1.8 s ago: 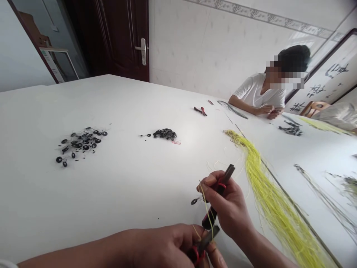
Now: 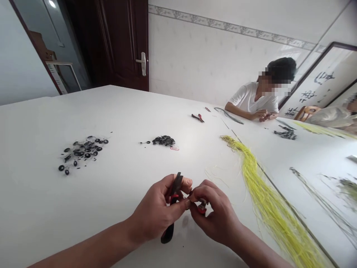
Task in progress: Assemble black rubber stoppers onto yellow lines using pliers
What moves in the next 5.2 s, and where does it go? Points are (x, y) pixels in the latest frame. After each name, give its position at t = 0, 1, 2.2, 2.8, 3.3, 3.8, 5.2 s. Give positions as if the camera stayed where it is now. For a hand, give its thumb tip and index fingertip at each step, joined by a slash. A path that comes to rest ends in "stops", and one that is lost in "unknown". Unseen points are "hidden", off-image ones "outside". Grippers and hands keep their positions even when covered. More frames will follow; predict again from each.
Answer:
red and black pliers: (172, 204) (174, 202) (154, 185) (153, 184) (161, 198) (163, 202) (158, 191)
red and black pliers: (202, 207) (203, 205) (210, 191) (189, 210) (185, 213) (190, 207) (204, 195)
single yellow line: (190, 198) (187, 200) (166, 173) (163, 173) (171, 186) (176, 186) (185, 178)
black oval stopper holder with wire loops: hidden (189, 211) (172, 182) (169, 181) (177, 194) (179, 184) (205, 173)
left hand: (190, 198)/(189, 187) (183, 203)/(192, 193) (165, 174)/(165, 166) (164, 173)/(163, 165) (173, 186)/(172, 177) (177, 187)/(177, 181) (164, 178)/(168, 174)
right hand: (196, 206)/(192, 204) (192, 202)/(197, 199) (212, 185)/(206, 170) (191, 240)/(182, 224) (191, 233)/(182, 235) (189, 231)/(173, 219) (196, 198)/(187, 189)

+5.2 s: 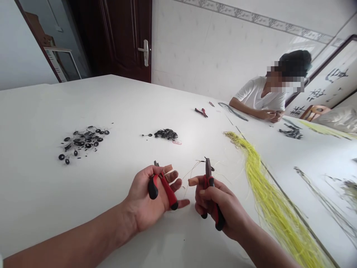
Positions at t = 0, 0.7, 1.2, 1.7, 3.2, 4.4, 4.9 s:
red and black pliers: (162, 184) (162, 173) (171, 187) (167, 187) (183, 195) stops
red and black pliers: (210, 191) (207, 197) (199, 206) (196, 204) (209, 194) (204, 199) (202, 199)
single yellow line: (191, 173) (189, 180) (186, 187) (183, 183) (194, 169) (189, 172) (189, 172)
black oval stopper holder with wire loops: (211, 168) (198, 172) (204, 180) (201, 184) (198, 166) (194, 168) (200, 175)
left hand: (169, 171)/(173, 168) (177, 174)/(179, 165) (186, 187)/(186, 174) (184, 181)/(184, 173) (196, 194)/(202, 184) (196, 189)/(199, 183) (196, 187)/(197, 206)
right hand: (202, 194)/(192, 184) (196, 197)/(188, 194) (189, 212)/(183, 211) (187, 214)/(179, 211) (200, 203)/(196, 197) (193, 212)/(188, 207) (195, 216)/(189, 213)

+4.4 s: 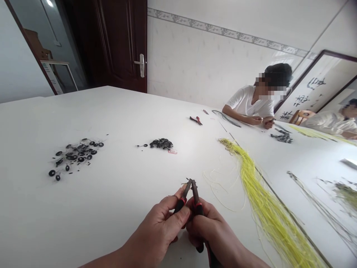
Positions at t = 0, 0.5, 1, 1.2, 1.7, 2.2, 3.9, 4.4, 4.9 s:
red and black pliers: (178, 208) (178, 208) (180, 204) (182, 202) (180, 205) (180, 205) hidden hidden (181, 217)
single yellow line: (184, 185) (184, 185) (182, 184) (183, 183) (183, 184) (184, 184) (175, 199) (174, 200) (176, 197)
black oval stopper holder with wire loops: (189, 180) (195, 187) (194, 187) (195, 187) (196, 187) (196, 187) (197, 196) stops
left hand: (191, 203)/(195, 196) (191, 201)/(193, 221) (192, 200)/(192, 212) (194, 198)/(195, 211) (191, 202)/(198, 208) (193, 202)/(199, 203) unknown
right hand: (189, 228)/(184, 222) (191, 232)/(186, 229) (192, 233)/(182, 233) (191, 233)/(179, 234) (190, 233)/(179, 233) (189, 230)/(176, 228) (191, 243)/(188, 228) (188, 238)/(186, 221) (190, 241)/(185, 225)

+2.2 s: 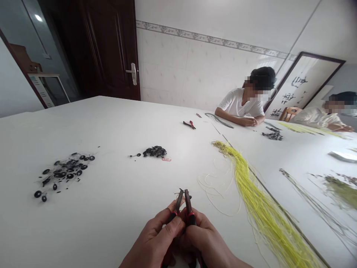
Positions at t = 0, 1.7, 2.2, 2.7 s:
red and black pliers: (173, 218) hidden hidden (175, 231)
red and black pliers: (191, 220) (190, 229) stops
single yellow line: (177, 194) (169, 212) stops
black oval stopper holder with wire loops: (190, 197) (190, 206) stops
right hand: (184, 244)/(170, 244) (186, 258)/(183, 242) (184, 253)/(181, 234) (184, 257)/(179, 240)

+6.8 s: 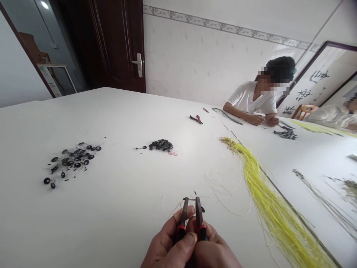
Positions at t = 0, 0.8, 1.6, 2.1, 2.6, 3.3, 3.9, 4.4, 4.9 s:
red and black pliers: hidden (182, 229) (181, 222) (184, 237) (175, 252) stops
red and black pliers: hidden (203, 228) (216, 218) (225, 196) (210, 217) (208, 199) (209, 213) stops
single yellow line: hidden (182, 204) (191, 190) (216, 176) (193, 189) (169, 192) (189, 209) (180, 196) (185, 205)
black oval stopper holder with wire loops: hidden (205, 210) (221, 189) (230, 174) (208, 184) (173, 180) (188, 204) (197, 205) (186, 216)

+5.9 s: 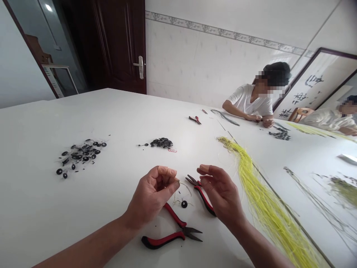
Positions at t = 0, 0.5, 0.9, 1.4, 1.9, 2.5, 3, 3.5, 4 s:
single yellow line: (181, 185) (188, 195) (179, 190) (162, 174) (166, 174) (170, 173) (175, 170) (176, 171) (175, 166)
left hand: (178, 183)/(175, 177) (183, 194)/(186, 185) (172, 192)/(178, 178) (159, 177)/(161, 164) (160, 180)/(161, 167) (160, 181)/(163, 169) (160, 184)/(162, 173) (161, 184)/(164, 175) (161, 180)/(163, 171)
right hand: (202, 181)/(201, 170) (197, 194)/(191, 187) (185, 191)/(190, 185) (165, 175)/(173, 166) (175, 169)/(184, 158) (189, 160)/(201, 151) (194, 155)/(208, 146) (196, 154)/(210, 145) (194, 146)/(196, 146)

